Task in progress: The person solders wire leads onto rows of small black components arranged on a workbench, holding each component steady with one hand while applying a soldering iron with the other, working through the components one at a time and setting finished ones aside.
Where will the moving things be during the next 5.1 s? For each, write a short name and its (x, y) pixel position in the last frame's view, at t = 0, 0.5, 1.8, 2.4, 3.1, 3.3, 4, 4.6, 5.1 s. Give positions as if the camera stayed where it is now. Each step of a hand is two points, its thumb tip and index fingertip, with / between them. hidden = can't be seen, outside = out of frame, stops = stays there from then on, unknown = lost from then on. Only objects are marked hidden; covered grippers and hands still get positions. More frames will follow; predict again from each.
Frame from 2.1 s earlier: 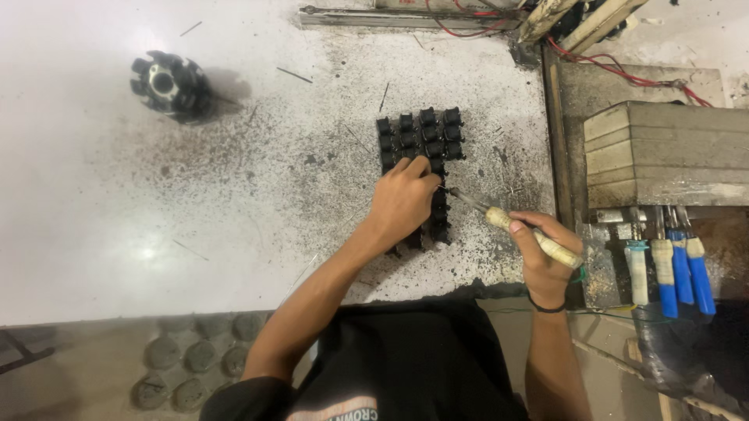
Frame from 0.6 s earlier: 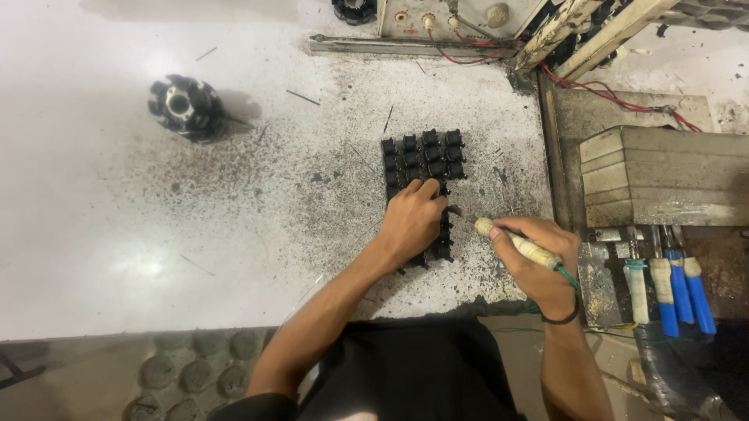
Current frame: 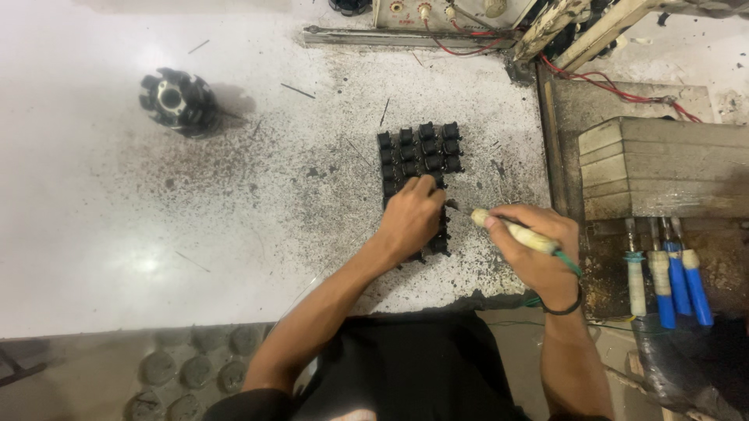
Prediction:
soldering iron with cream taped handle: (503, 227) (515, 261) (510, 253) (520, 268) (513, 262) (514, 260) (520, 282) (506, 277) (525, 302)
left hand: (427, 198)/(437, 194) (423, 220)/(431, 211) (436, 220)/(441, 212) (424, 230)/(434, 212) (432, 233)/(438, 217) (432, 233)/(439, 220) (432, 244)/(440, 232) (438, 252)/(445, 239) (417, 256)/(431, 235)
right hand: (492, 222)/(493, 212) (521, 259)/(522, 250) (504, 248)/(504, 239) (523, 269)/(525, 262) (513, 256)/(517, 249) (516, 256)/(520, 251) (525, 282)/(529, 276) (502, 266)/(506, 258) (533, 299)/(534, 292)

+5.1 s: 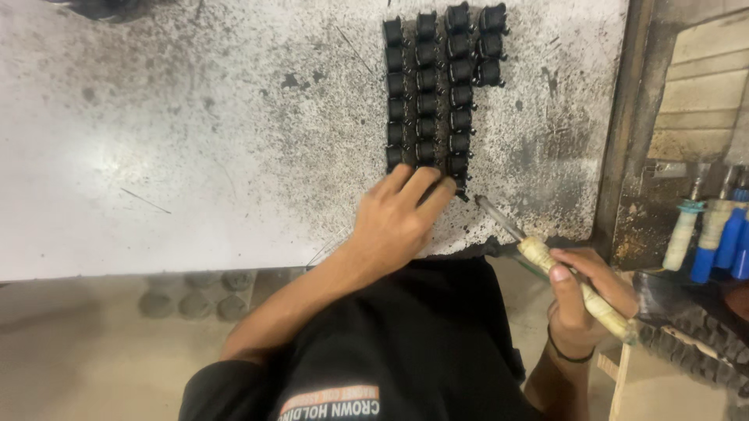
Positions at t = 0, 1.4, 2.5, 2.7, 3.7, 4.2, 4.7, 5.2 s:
soldering iron with cream taped handle: (550, 264) (537, 269) (656, 258) (674, 221) (670, 214) stops
white soldering iron with teal collar: (688, 215) (688, 215) (688, 215) (688, 215) (688, 215) (684, 212) (589, 284) (432, 188)
thin solder wire: hidden hidden hidden (507, 270) (491, 258) hidden hidden hidden
left hand: (426, 205)/(447, 181) (443, 213)/(457, 195) (504, 268)/(510, 264) (493, 270)/(499, 266) (479, 258)/(483, 254) (467, 250)/(472, 244) (475, 262)/(486, 267) (387, 171)/(390, 170)
right hand: (560, 261)/(562, 252) (536, 258)/(544, 246) (671, 301)/(661, 264) (638, 258)/(612, 223) (636, 236)/(664, 228) (668, 222)/(682, 222) (563, 292)/(585, 278) (483, 278)/(544, 218)

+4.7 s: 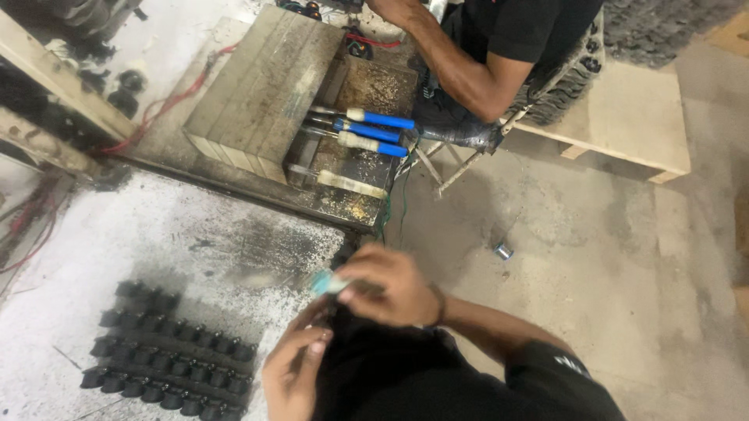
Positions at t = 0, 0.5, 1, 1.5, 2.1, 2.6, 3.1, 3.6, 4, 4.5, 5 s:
white soldering iron with teal collar: (330, 283) (257, 355) (279, 334) (347, 331) (322, 350) (299, 362) (313, 327) (289, 350) (289, 317) (265, 335) (280, 297)
thin solder wire: hidden hidden hidden (223, 404) (244, 384) (234, 381) (225, 378) hidden hidden hidden hidden
left hand: (321, 344)/(327, 336) (270, 358)/(273, 353) (230, 367)/(220, 345) outside/(219, 400) (253, 410)/(235, 391) (258, 399)/(241, 382) (235, 400)/(212, 384) (250, 384)/(232, 372) (179, 416)/(153, 407) (235, 376)/(223, 367) (151, 420)/(122, 413)
right hand: (341, 297)/(335, 277) (275, 390)/(237, 331) (292, 339)/(264, 322) (357, 331)/(340, 316) (333, 350)/(321, 331) (309, 362)/(301, 341) (321, 329)/(315, 305) (295, 351)/(288, 328) (293, 314)/(285, 296) (269, 339)/(264, 318) (284, 295)/(276, 281)

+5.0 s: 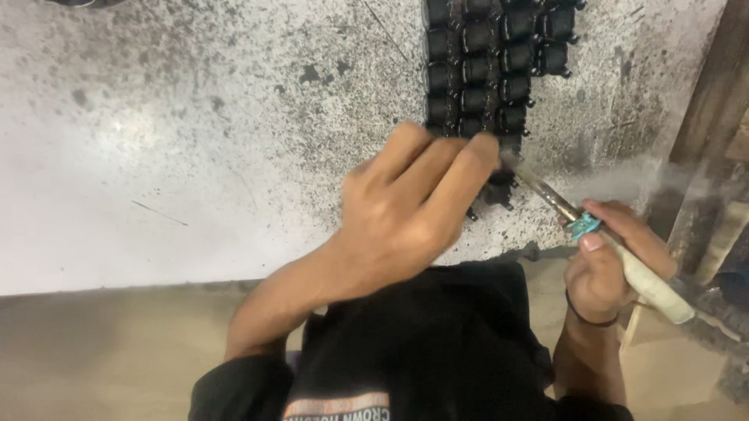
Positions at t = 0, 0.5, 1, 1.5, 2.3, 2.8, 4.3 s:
white soldering iron with teal collar: (591, 232) (573, 224) (591, 205) (579, 192) (597, 157) (586, 149) (617, 79)
left hand: (459, 171)/(475, 139) (462, 159)/(472, 142) (442, 147)/(472, 113) (461, 132)/(472, 113) (453, 97)/(470, 72) (464, 104)/(476, 81) outside
right hand: (595, 236)/(599, 208) (568, 223)/(574, 191) (595, 208)/(605, 178) (572, 191)/(580, 158) (601, 162)/(606, 132) (581, 154)/(590, 124) (613, 83)/(615, 44)

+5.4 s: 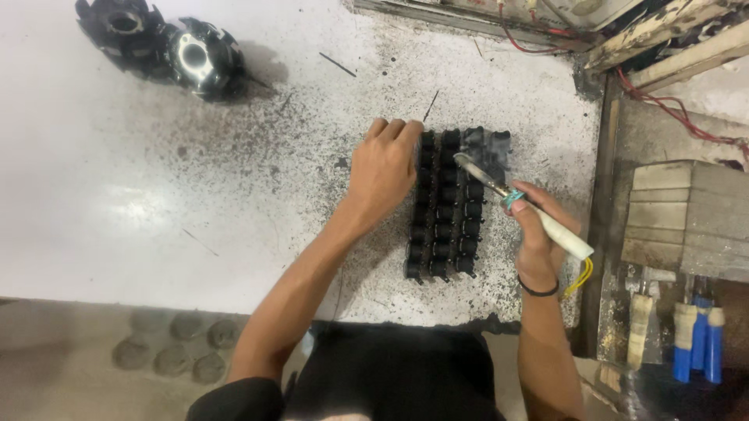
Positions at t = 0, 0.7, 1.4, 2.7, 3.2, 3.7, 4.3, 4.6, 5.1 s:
white soldering iron with teal collar: (521, 203) (503, 186) (496, 183) (496, 207) (497, 206) (494, 208) (517, 226) (518, 230) (508, 227)
left hand: (409, 146)/(418, 132) (416, 162)/(422, 151) (424, 155)/(425, 151) (413, 174)/(421, 167) (415, 166)/(416, 162) (417, 171)/(421, 168) (431, 100)/(431, 101) (420, 139)/(422, 130) (423, 160)/(427, 133)
right hand: (520, 200)/(521, 179) (500, 187)/(500, 167) (488, 183)/(489, 163) (487, 205)/(490, 186) (490, 205)/(492, 185) (486, 207)/(489, 187) (514, 227)/(516, 206) (515, 231)/(517, 209) (505, 228)/(505, 205)

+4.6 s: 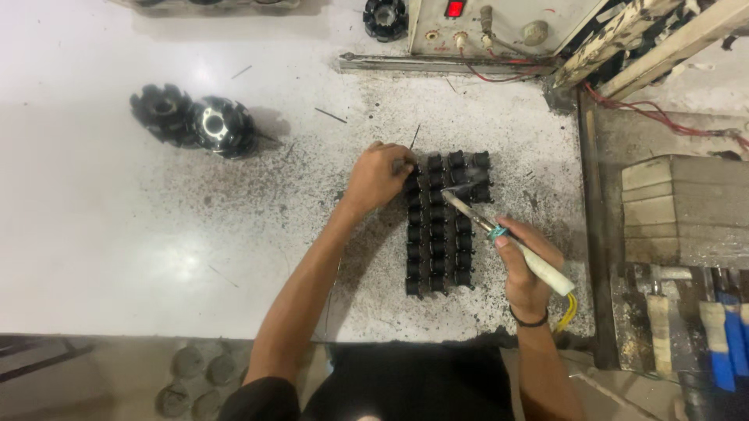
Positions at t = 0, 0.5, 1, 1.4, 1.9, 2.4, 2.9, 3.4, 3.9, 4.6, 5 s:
white soldering iron with teal collar: (506, 239) (497, 237) (489, 241) (487, 242) (483, 236) (495, 267) (476, 259) (495, 288) (483, 284) (490, 313) (483, 307)
thin solder wire: hidden hidden (419, 201) (423, 206) (422, 205) (420, 223) (419, 229) (419, 236) (424, 242) (416, 259) (422, 260)
left hand: (410, 168)/(411, 161) (415, 187)/(416, 162) (406, 203)/(409, 199) (414, 207)/(413, 202) (413, 208)/(415, 199) (404, 225)/(409, 221) (414, 235)/(421, 222) (407, 240)/(410, 235) (410, 253)/(415, 241) (406, 267)/(407, 258) (409, 269)/(414, 257)
right hand: (502, 240)/(503, 219) (494, 238)/(492, 217) (486, 243)/(484, 223) (483, 242)/(483, 222) (479, 237)/(479, 217) (492, 268)/(492, 249) (471, 260)/(471, 240) (490, 289)/(490, 268) (475, 280)/(477, 260) (485, 312)/(488, 290) (473, 304)/(477, 284)

